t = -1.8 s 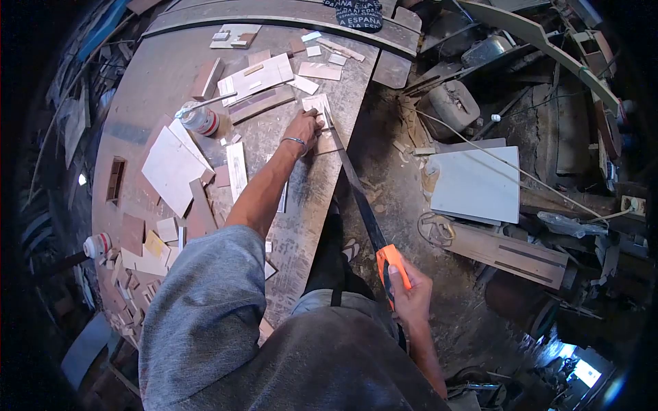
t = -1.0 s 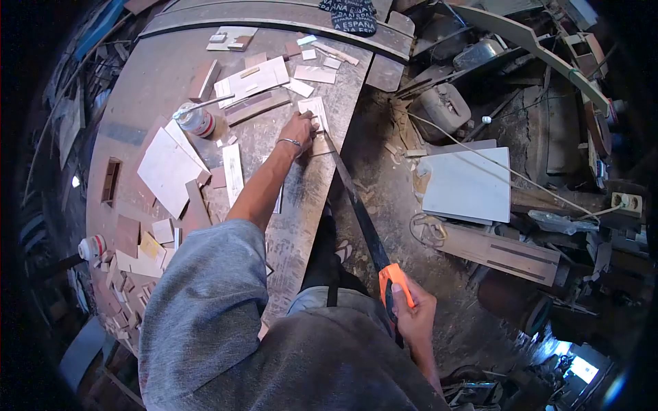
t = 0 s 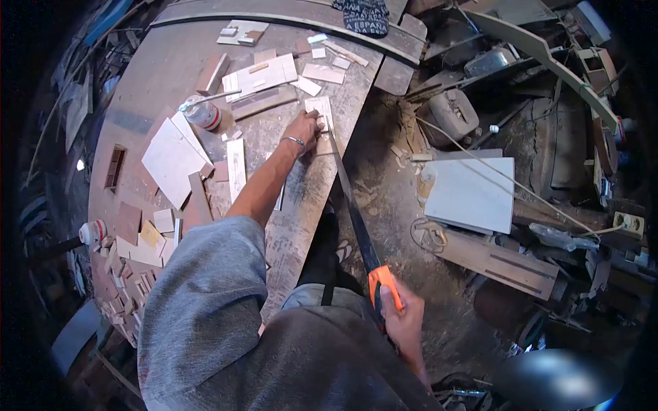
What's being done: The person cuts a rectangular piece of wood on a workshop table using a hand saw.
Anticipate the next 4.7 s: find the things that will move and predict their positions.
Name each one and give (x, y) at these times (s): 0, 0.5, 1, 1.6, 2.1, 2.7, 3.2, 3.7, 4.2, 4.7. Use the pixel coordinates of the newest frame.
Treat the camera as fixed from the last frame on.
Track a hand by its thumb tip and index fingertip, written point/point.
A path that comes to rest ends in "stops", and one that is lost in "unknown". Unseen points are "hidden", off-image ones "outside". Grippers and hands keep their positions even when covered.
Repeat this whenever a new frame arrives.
hand saw with orange handle: (365, 238) (446, 165) (426, 121) (443, 131) (435, 144) (422, 169) (415, 185) (414, 195) (416, 201) (373, 201)
notched rectangular wood piece: (324, 125) (324, 125) (329, 118) (338, 119) (331, 115) (334, 114) stops
small square wooden tray: (320, 122) (280, 117) (272, 119) (272, 119) (272, 119) (272, 119) (279, 119) (330, 112) (334, 114) (334, 115)
left hand: (318, 130)/(318, 126) (277, 126)/(277, 119) (336, 136)/(319, 122) (334, 136)/(327, 114) (345, 123)/(325, 118) (348, 124)/(325, 106) (279, 129)/(278, 107) (332, 124)/(331, 102) (339, 125)/(335, 104) (333, 125)/(336, 105)
right hand: (385, 284)/(386, 273) (473, 229)/(479, 212) (471, 164)/(473, 148) (494, 161)/(486, 151) (484, 184)/(479, 169) (458, 224)/(458, 209) (447, 237)/(450, 222) (439, 250)/(444, 237) (438, 254)/(442, 244) (397, 266)/(403, 252)

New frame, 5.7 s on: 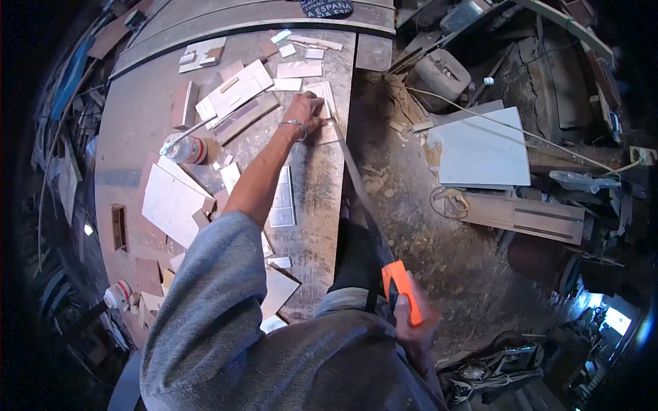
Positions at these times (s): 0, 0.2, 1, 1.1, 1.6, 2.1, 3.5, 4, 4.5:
hand saw with orange handle: (374, 228) (383, 220) (378, 234) (375, 234) (372, 213) (378, 239) (374, 246) (460, 191) (452, 143)
notched rectangular wood piece: (324, 113) (324, 113) (324, 113) (324, 113) (324, 113) (324, 113) (324, 113) (324, 113) (339, 114)
small square wooden tray: (320, 109) (322, 110) (321, 110) (321, 109) (322, 109) (322, 109) (322, 111) (283, 131) (277, 134)
left hand: (323, 123)/(322, 102) (323, 125)/(322, 101) (323, 123)/(323, 102) (322, 123)/(322, 103) (323, 124)/(323, 101) (323, 123)/(323, 102) (325, 124)/(323, 103) (283, 142)/(275, 121) (334, 134)/(327, 109)
right hand: (400, 294)/(408, 271) (410, 288)/(417, 265) (402, 298)/(409, 277) (402, 302)/(410, 280) (398, 272)/(403, 252) (403, 302)/(411, 281) (398, 304)/(404, 284) (496, 255)/(496, 233) (494, 197)/(499, 170)

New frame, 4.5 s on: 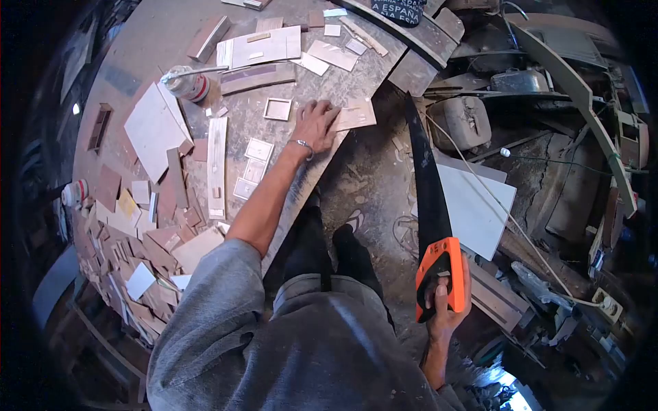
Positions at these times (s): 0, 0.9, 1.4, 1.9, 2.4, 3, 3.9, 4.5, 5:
hand saw with orange handle: (433, 211) (382, 197) (359, 185) (359, 140) (358, 120) (364, 99) (383, 88) (375, 65) (381, 81)
notched rectangular wood piece: (347, 116) (357, 136) (354, 134) (352, 137) (350, 135) (350, 134) (352, 140) stops
left hand: (332, 135)/(338, 108) (356, 123)/(349, 113) (358, 123)/(348, 113) (356, 125)/(348, 119) (352, 119)/(349, 116) (351, 117)/(350, 110) (348, 100)/(348, 87) stops
right hand: (442, 282)/(462, 256) (409, 272)/(418, 252) (345, 260)/(383, 237) (365, 175)/(382, 170) (375, 140)/(390, 139) (385, 96)/(393, 106) (422, 85)/(420, 94) (424, 51)/(413, 62) (429, 70)/(420, 83)

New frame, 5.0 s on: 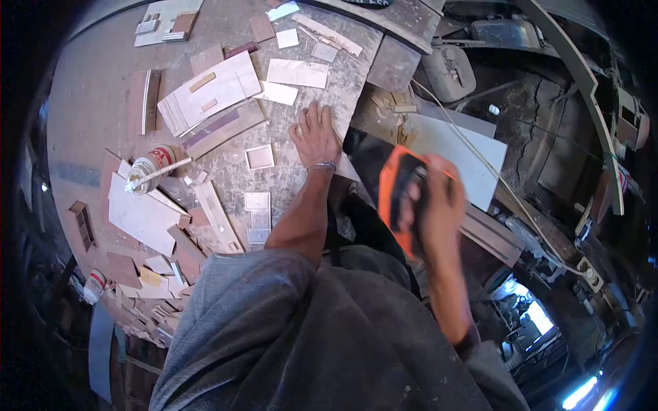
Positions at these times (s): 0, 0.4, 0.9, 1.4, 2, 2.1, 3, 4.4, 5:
hand saw with orange handle: (380, 170) (400, 188) (372, 166) (368, 159) (386, 176) (393, 188) (388, 191) (420, 210) (435, 275)
left hand: (328, 125)/(326, 105) (328, 132)/(325, 114) (327, 126)/(325, 106) (329, 130)/(326, 112) (326, 126)/(323, 108) (329, 125)/(326, 106) (327, 126)/(325, 106) (327, 119)/(323, 100) (333, 146)/(324, 144)
right hand: (437, 160)/(423, 160) (470, 182)/(448, 180) (408, 150)/(401, 152) (393, 146)/(388, 144) (432, 138)/(411, 145) (436, 176)/(417, 178) (423, 182)/(411, 179) (499, 192)/(469, 192) (502, 302)/(488, 279)

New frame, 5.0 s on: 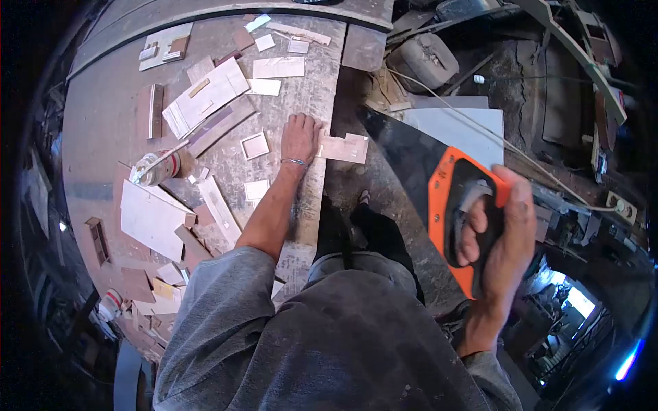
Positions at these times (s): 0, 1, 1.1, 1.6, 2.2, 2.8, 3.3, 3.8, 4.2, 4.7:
hand saw with orange handle: (427, 175) (344, 147) (331, 134) (325, 128) (330, 136) (330, 139) (330, 140) (335, 141) (407, 90) (369, 152)
right hand: (522, 181)/(494, 167) (426, 104)/(393, 122) (370, 100)/(356, 125) (354, 92)/(347, 120) (337, 106)/(341, 113) (349, 113)/(348, 119) (352, 118)/(352, 123) (355, 118)/(353, 123) (471, 23)/(441, 44) (430, 99)/(403, 117)

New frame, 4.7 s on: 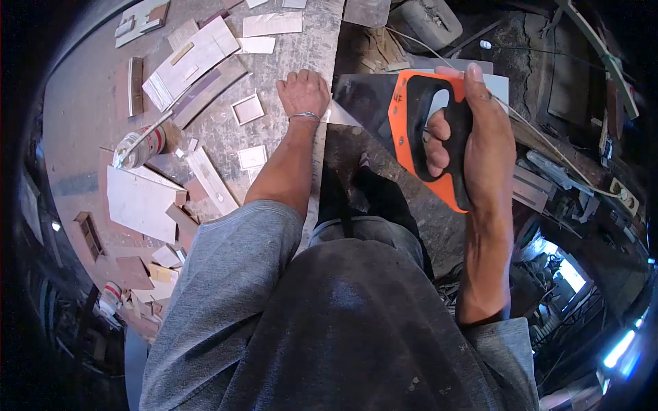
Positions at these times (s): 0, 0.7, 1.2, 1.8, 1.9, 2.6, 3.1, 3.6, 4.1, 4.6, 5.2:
hand saw with orange handle: (396, 115) (341, 98) (350, 66) (434, 124) (429, 128) (407, 137) (407, 114) (395, 97) (389, 85) (446, 138) (395, 172)
left hand: (320, 77)/(313, 82) (316, 75)/(310, 78) (322, 88)/(317, 89) (323, 80)/(311, 82) (335, 95)/(325, 86) (329, 99)/(317, 88) (327, 96)/(319, 92) (327, 88)/(321, 84) (325, 97)/(319, 92) stops
right hand: (477, 62)/(435, 77) (358, 44)/(352, 76) (360, 6)/(354, 32) (522, 104)/(479, 92) (513, 109)/(473, 96) (486, 112)/(448, 109) (492, 54)/(445, 76) (462, 36)/(436, 73) (422, 20)/(407, 52) (508, 121)/(478, 108) (469, 178)/(443, 138)

